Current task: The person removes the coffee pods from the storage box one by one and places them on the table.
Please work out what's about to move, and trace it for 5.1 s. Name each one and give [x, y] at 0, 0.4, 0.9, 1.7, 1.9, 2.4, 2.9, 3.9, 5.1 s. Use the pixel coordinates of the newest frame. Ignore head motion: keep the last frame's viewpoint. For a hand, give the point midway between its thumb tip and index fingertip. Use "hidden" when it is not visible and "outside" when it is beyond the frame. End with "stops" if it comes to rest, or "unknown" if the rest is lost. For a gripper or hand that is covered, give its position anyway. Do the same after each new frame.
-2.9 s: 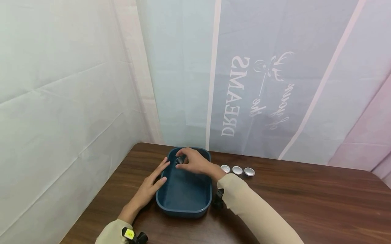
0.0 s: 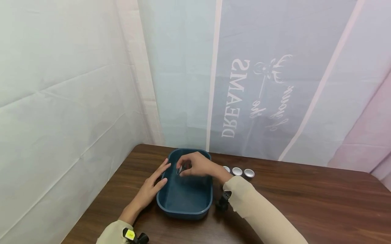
dark metallic coffee pod: [181, 169] [190, 164] [208, 160] [241, 167] [247, 170] [255, 177] [255, 182] [253, 187] [253, 187]
right hand: [181, 174] [191, 168] [211, 164] [245, 172] [251, 175] [259, 181] [259, 187] [256, 191] [257, 193]

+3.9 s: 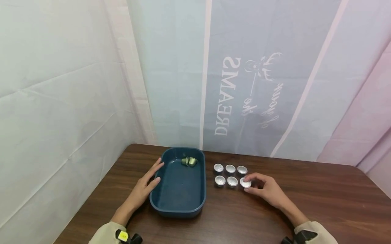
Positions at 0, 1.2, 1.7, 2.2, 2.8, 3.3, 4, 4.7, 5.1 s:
right hand: [248, 187] [249, 189] [249, 189] [253, 184] [253, 177] [238, 169] [213, 161] [195, 159] [189, 158]

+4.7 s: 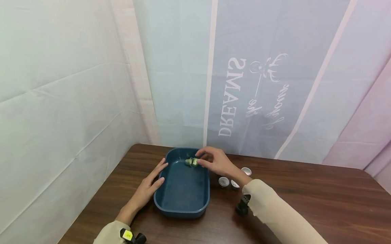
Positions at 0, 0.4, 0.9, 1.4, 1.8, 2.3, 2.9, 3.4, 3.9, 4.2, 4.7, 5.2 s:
green coffee pod: [189, 162] [189, 162] [189, 162] [189, 162] [189, 163] [189, 168] [186, 171] [187, 171] [186, 172] [187, 172] [185, 171] [187, 166]
right hand: [199, 160] [192, 158] [188, 156] [190, 156] [190, 158] [189, 164] [187, 173] [187, 174] [187, 175] [187, 175] [186, 175] [189, 169]

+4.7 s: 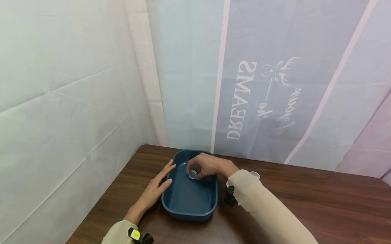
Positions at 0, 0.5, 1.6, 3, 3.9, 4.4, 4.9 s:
green coffee pod: [193, 174] [196, 169] [237, 163] [270, 175] [267, 179] stops
right hand: [194, 177] [197, 171] [239, 165] [274, 176] [271, 180] stops

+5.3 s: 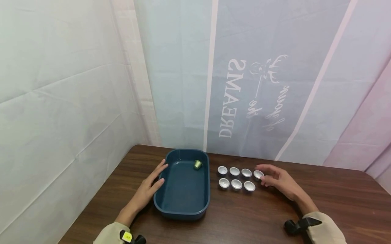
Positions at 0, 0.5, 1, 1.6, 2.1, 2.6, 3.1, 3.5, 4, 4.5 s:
green coffee pod: [198, 164] [198, 164] [198, 164] [198, 164] [198, 164] [198, 164] [198, 164] [198, 164] [196, 166] [189, 170]
right hand: [264, 175] [269, 170] [265, 165] [236, 162] [217, 159] [202, 156] [197, 156] [193, 156] [193, 158] [187, 163]

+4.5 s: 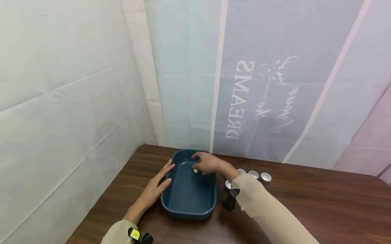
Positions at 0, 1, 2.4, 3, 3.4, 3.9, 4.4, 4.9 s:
green coffee pod: [196, 170] [186, 175] [184, 186] [184, 182] [186, 178] [203, 169] [220, 171] [238, 175]
right hand: [194, 164] [185, 176] [184, 192] [185, 187] [188, 182] [205, 173] [225, 175] [243, 179]

